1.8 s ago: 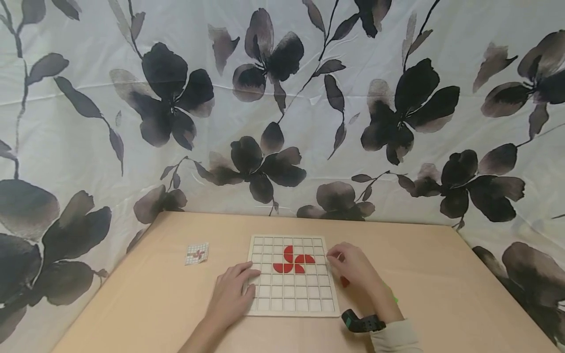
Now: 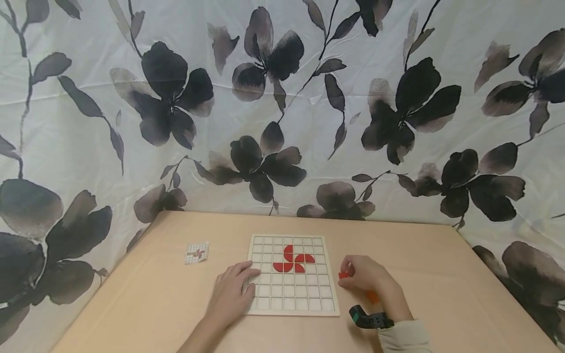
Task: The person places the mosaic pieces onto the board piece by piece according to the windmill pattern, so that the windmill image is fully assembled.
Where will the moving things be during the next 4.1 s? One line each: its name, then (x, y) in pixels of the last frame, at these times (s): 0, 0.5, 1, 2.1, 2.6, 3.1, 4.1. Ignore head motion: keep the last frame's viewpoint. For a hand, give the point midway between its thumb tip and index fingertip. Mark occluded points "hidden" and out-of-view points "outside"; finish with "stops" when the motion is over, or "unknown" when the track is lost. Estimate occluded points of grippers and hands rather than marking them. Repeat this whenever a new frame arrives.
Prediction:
red quarter-circle mosaic piece: (344, 276) (344, 275) (344, 275) (342, 272) (335, 272) (326, 273) (310, 277)
right hand: (341, 281) (342, 280) (344, 280) (342, 278) (335, 277) (326, 278) (308, 282)

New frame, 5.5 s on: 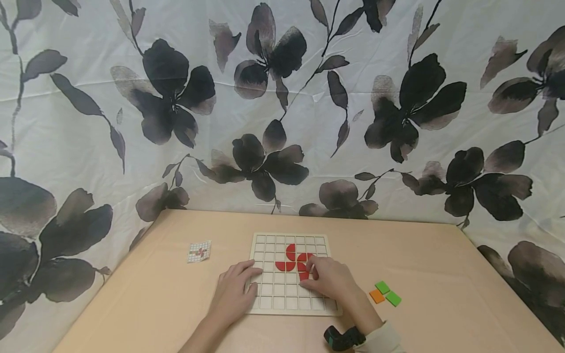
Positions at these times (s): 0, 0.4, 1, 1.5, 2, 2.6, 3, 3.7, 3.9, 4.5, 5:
right hand: (303, 281) (306, 279) (304, 279) (302, 278) (303, 274) (303, 275) (301, 275) (301, 275) (302, 275) (303, 274) (325, 269)

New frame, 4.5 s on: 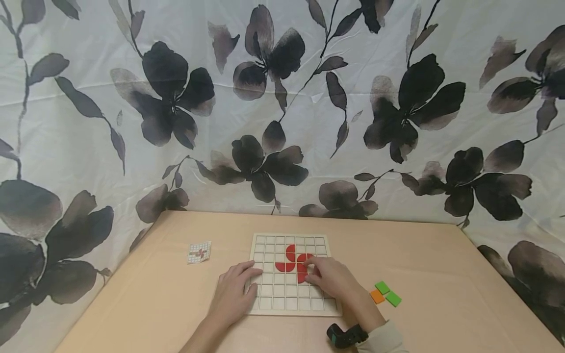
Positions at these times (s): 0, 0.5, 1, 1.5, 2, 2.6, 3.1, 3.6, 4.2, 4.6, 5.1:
green square mosaic piece: (382, 288) (382, 288) (382, 288) (382, 288) (367, 279) (351, 269) (349, 270) (345, 269) (342, 268) (340, 266) (331, 262)
right hand: (303, 274) (324, 270) (365, 279) (378, 285) (352, 273) (350, 273) (351, 274) (345, 272) (342, 271) (340, 269) (329, 267)

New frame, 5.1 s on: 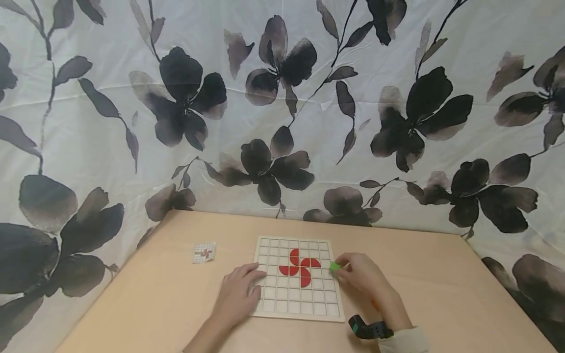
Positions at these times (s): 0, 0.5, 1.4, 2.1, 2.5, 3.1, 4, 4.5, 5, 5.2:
green square mosaic piece: (335, 267) (314, 272) (298, 280) stops
right hand: (333, 271) (314, 275) (295, 282) stops

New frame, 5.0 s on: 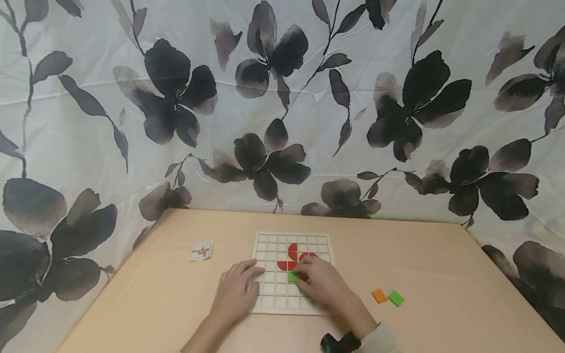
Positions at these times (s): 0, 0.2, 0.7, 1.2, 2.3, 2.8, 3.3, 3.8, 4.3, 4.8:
orange square mosaic piece: (380, 296) (380, 296) (380, 296) (380, 296) (379, 297) (378, 298) (377, 298) (375, 294) (366, 281) (361, 276)
right hand: (293, 279) (293, 279) (292, 279) (294, 276) (378, 292) (375, 294) (372, 292) (372, 296) (362, 285) (363, 281)

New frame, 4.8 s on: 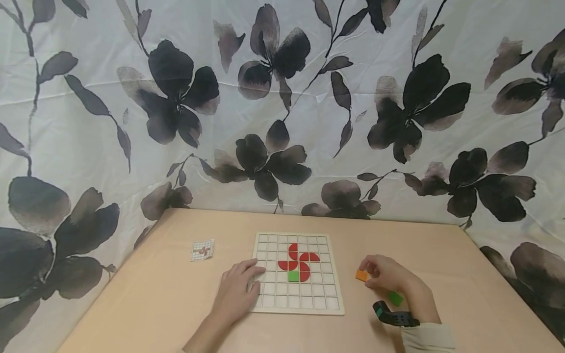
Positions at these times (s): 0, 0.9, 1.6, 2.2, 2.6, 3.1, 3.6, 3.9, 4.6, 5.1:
orange square mosaic piece: (361, 276) (359, 272) (359, 271) (353, 269) (347, 266) (323, 268) (302, 279) (297, 286) stops
right hand: (362, 280) (360, 276) (359, 276) (353, 274) (346, 272) (321, 274) (301, 283) (294, 290) stops

